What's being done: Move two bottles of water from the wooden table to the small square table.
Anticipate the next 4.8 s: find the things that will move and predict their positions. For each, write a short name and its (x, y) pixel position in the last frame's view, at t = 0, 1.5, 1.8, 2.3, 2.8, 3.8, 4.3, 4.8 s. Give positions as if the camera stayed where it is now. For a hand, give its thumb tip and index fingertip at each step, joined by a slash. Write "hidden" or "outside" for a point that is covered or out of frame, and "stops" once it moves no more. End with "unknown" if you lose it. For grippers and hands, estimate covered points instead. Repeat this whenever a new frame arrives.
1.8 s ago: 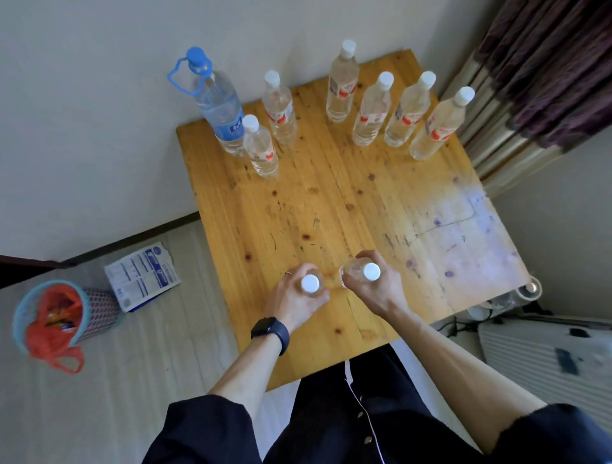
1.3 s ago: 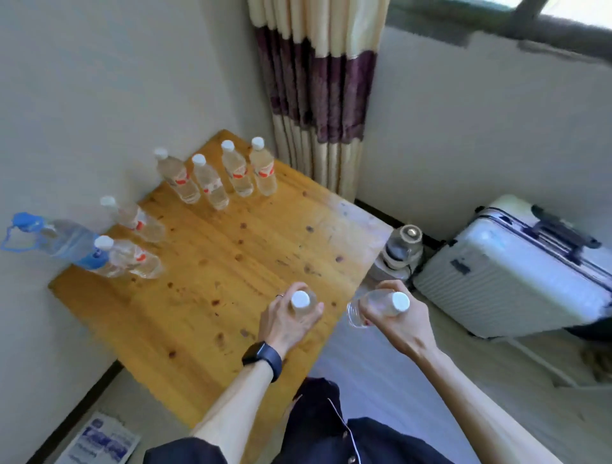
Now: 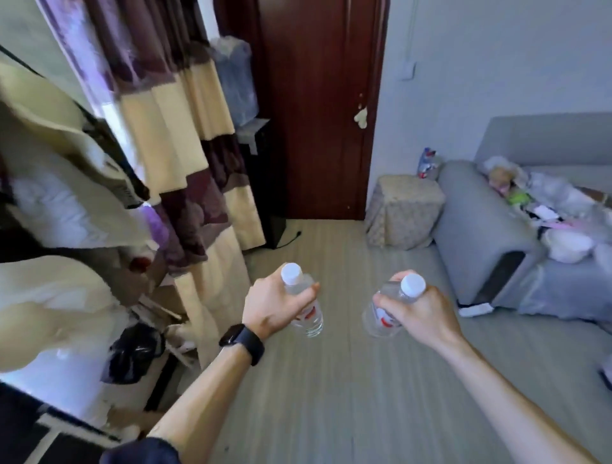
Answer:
small white-capped water bottle: (303, 301) (411, 146) (420, 141) (420, 148) (422, 158) (425, 165) stops
small white-capped water bottle: (392, 306) (459, 145) (461, 143) (454, 146) (444, 158) (435, 164) stops
left hand: (317, 284)/(300, 285) (420, 135)/(410, 145) (427, 133)/(418, 142) (427, 144)/(418, 147) (430, 154)/(419, 159) (431, 164)/(422, 165) stops
right hand: (373, 296)/(391, 292) (454, 133)/(464, 140) (456, 136)/(465, 138) (448, 144)/(455, 144) (439, 154)/(447, 159) (432, 161)/(434, 167) stops

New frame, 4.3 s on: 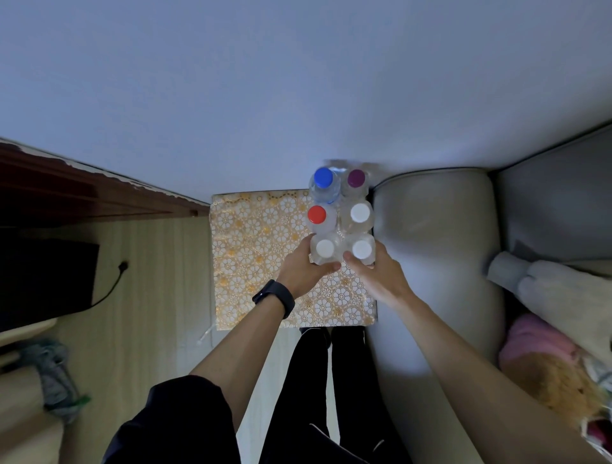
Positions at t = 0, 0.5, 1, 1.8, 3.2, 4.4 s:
small white-capped water bottle: (325, 250) (327, 252) (314, 257) hidden hidden hidden
left hand: (340, 263)/(322, 237) (343, 267)/(317, 235) (300, 267)/(292, 242) outside unknown
right hand: (345, 252)/(362, 241) (345, 256)/(366, 234) (363, 292)/(361, 272) outside unknown

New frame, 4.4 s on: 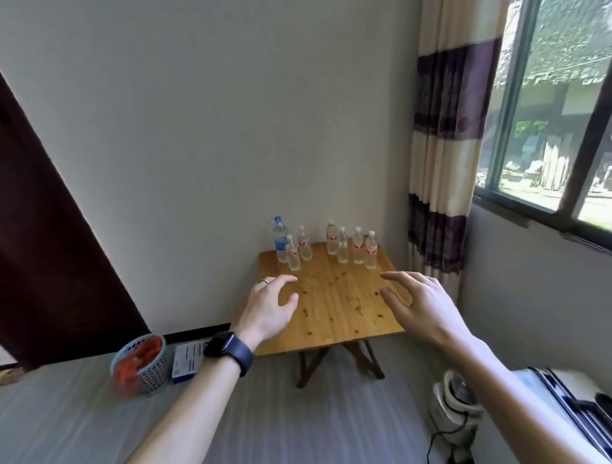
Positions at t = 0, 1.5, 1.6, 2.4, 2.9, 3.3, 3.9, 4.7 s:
small white-capped water bottle: (358, 246) (358, 246) (358, 244) (347, 280) (342, 288) (342, 291) (346, 289) (458, 377)
small white-capped water bottle: (370, 251) (370, 251) (370, 248) (373, 276) (372, 289) (372, 289) (383, 297) outside
left hand: (296, 292)/(297, 278) (361, 232)/(361, 225) (361, 234)/(362, 226) (342, 269)/(349, 261) (344, 270)/(337, 261) (352, 270)/(344, 268) (354, 270)/(349, 269) (451, 361)/(457, 358)
right hand: (382, 290)/(381, 274) (371, 229)/(372, 224) (368, 234)/(370, 227) (373, 256)/(374, 255) (365, 269)/(371, 265) (357, 267)/(365, 266) (369, 272)/(378, 272) (443, 421)/(456, 439)

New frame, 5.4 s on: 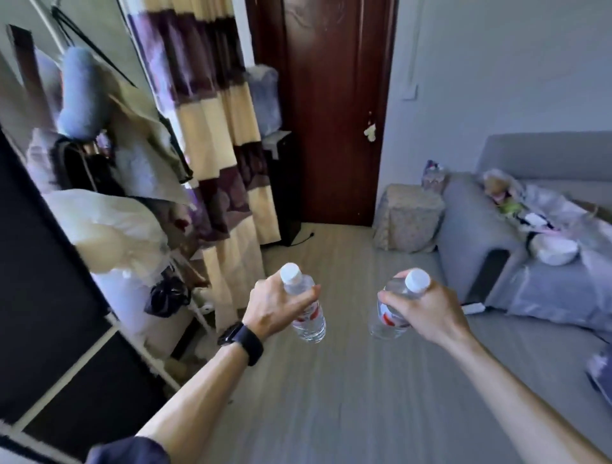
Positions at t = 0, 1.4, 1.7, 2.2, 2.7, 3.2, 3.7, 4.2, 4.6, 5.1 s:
small white-capped water bottle: (303, 304) (383, 152) (388, 152) (403, 163) (404, 167) (405, 171) (405, 175) (406, 174) (409, 168) (409, 165)
small white-capped water bottle: (399, 304) (431, 157) (427, 152) (435, 164) (428, 164) (421, 171) (420, 177) (420, 173) (417, 165) (415, 166)
left hand: (318, 287)/(305, 288) (394, 142)/(386, 147) (396, 146)/(390, 148) (411, 159)/(404, 162) (410, 165)/(405, 168) (410, 171)/(405, 173) (410, 176)/(404, 176) (408, 175)/(406, 175) (409, 169)/(407, 168) (411, 165)/(409, 164)
right hand: (380, 294)/(394, 289) (425, 145)/(431, 152) (423, 142)/(426, 149) (430, 160)/(434, 162) (423, 163)/(426, 163) (416, 170)/(420, 173) (415, 177)/(419, 179) (420, 174)/(424, 174) (417, 164)/(421, 165) (415, 164)/(420, 162)

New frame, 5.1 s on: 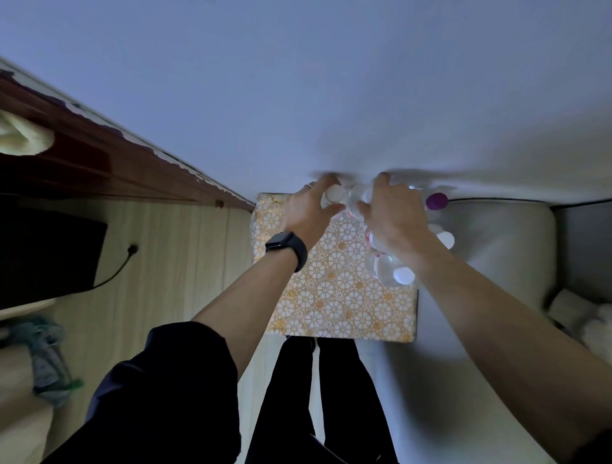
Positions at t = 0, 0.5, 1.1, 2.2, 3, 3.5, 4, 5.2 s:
small white-capped water bottle: (334, 197) (335, 197) (335, 197) (319, 252) hidden hidden hidden hidden
small white-capped water bottle: (360, 200) (363, 201) (361, 202) (368, 259) hidden hidden hidden hidden
left hand: (343, 202)/(335, 188) (334, 206)/(330, 188) (339, 207)/(333, 185) (270, 311)/(278, 274) unknown
right hand: (361, 196)/(389, 170) (377, 202)/(388, 182) (373, 205)/(382, 196) (398, 341)/(396, 313) unknown

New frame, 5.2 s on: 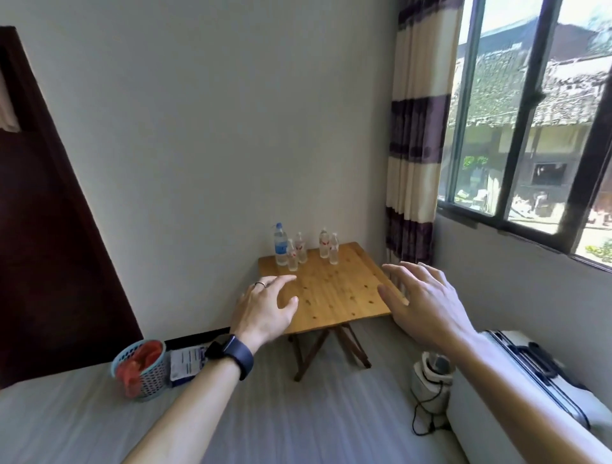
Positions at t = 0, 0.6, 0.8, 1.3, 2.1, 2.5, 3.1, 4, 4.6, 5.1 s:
small white-capped water bottle: (292, 255) (292, 255) (292, 255) (292, 255) (292, 254) (296, 257) (312, 269) (311, 278) (320, 266) (380, 254)
small white-capped water bottle: (334, 249) (334, 249) (334, 249) (334, 249) (333, 246) (333, 252) (332, 266) (333, 275) (350, 267) (405, 272)
left hand: (295, 296)/(295, 276) (306, 261)/(303, 253) (309, 264)/(306, 258) (307, 256)/(305, 254) (296, 240)/(289, 237) (297, 244)/(296, 242) (312, 253)/(313, 250) (319, 260)/(313, 260) (326, 250)/(323, 249) (382, 239)/(381, 239)
right hand: (381, 285)/(385, 263) (357, 245)/(359, 238) (352, 246)/(353, 241) (342, 250)/(344, 248) (329, 235)/(333, 231) (331, 239)/(331, 239) (326, 252)/(330, 248) (324, 260)/(329, 258) (340, 251)/(345, 247) (391, 250)/(399, 247)

